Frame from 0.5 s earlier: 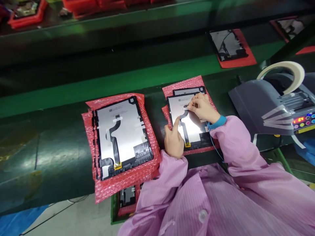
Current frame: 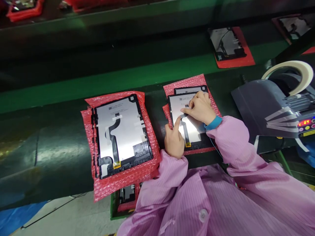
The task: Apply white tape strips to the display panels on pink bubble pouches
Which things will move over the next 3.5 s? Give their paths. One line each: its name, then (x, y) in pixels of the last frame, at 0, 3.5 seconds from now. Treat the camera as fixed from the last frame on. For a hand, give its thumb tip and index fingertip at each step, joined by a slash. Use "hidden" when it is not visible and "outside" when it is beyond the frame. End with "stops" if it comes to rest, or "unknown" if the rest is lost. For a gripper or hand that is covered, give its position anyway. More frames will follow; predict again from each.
display panel on pink bubble pouch: (227, 44) (182, 45)
white tape strip: (186, 109) (94, 127)
left hand: (175, 132)/(179, 117) (192, 137)/(182, 123)
right hand: (182, 109)/(190, 110) (187, 39)/(189, 42)

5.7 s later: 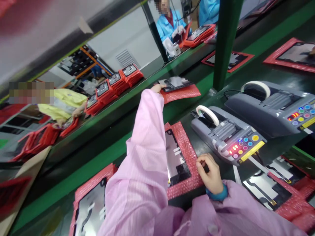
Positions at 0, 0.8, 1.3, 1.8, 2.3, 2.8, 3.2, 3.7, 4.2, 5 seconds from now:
display panel on pink bubble pouch: (175, 85) (176, 154) (173, 153) (171, 158) stops
white tape strip: hidden hidden hidden hidden (156, 172) (163, 161) (163, 165) (163, 157) stops
white tape strip: hidden hidden hidden hidden hidden hidden hidden hidden (307, 136) (158, 151)
left hand: (163, 78)/(166, 81) (156, 166)/(163, 164) (155, 159)/(147, 149) (152, 166)/(149, 157) (170, 174)/(166, 164) (170, 174)/(165, 164) (169, 175)/(166, 164) (166, 174)/(167, 168) (169, 162)/(165, 153) (169, 161)/(166, 149)
right hand: (199, 161)/(198, 165) (181, 170)/(179, 154) (174, 165)/(174, 151) unknown

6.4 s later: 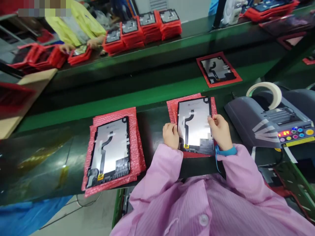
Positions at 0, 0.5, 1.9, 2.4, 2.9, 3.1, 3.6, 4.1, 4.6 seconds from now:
display panel on pink bubble pouch: (195, 126) (112, 145) (109, 145) stops
display panel on pink bubble pouch: (218, 69) (218, 69) hidden (187, 121) (188, 126) stops
white tape strip: hidden hidden hidden (306, 158) (215, 143) (188, 138) (178, 130) (179, 127) (178, 126)
left hand: (174, 125)/(177, 126) (87, 155)/(84, 145) unknown
right hand: (209, 118)/(211, 121) (168, 148)/(169, 137) (214, 119)/(212, 123) (286, 166)/(291, 166) unknown

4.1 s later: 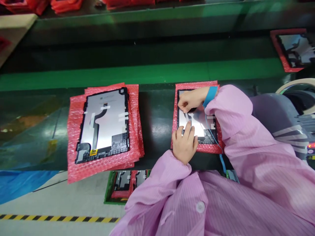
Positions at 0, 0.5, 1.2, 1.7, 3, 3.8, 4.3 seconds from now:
white tape strip: (187, 117) (188, 116) (187, 118) (196, 115) stops
left hand: (195, 136)/(194, 127) (195, 135)/(193, 127) (195, 135)/(193, 127) (195, 134)/(191, 122) (193, 116)/(195, 107) stops
right hand: (183, 113)/(186, 111) (187, 116)/(191, 111) (185, 113)/(187, 111) (182, 93)/(187, 92) (199, 101)/(200, 105) stops

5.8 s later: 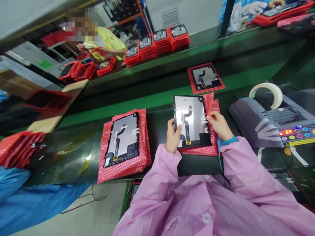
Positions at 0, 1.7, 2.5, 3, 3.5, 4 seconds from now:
display panel on pink bubble pouch: (191, 121) (123, 136) stops
display panel on pink bubble pouch: (205, 77) hidden (195, 122) stops
white tape strip: hidden hidden (300, 157) (222, 134) (186, 123) (186, 122)
left hand: (180, 124)/(177, 120) (164, 144)/(165, 140) (181, 136)/(176, 129) (191, 137)/(189, 129) stops

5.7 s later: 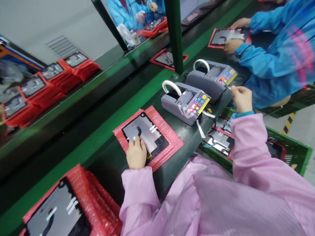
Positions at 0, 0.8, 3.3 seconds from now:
display panel on pink bubble pouch: (145, 136) (145, 136) outside
white tape strip: (229, 88) (134, 130) outside
left hand: (142, 141)/(138, 136) (140, 140)/(140, 131) outside
right hand: (232, 85)/(232, 90) (139, 126)/(141, 128) (66, 212)/(59, 204)

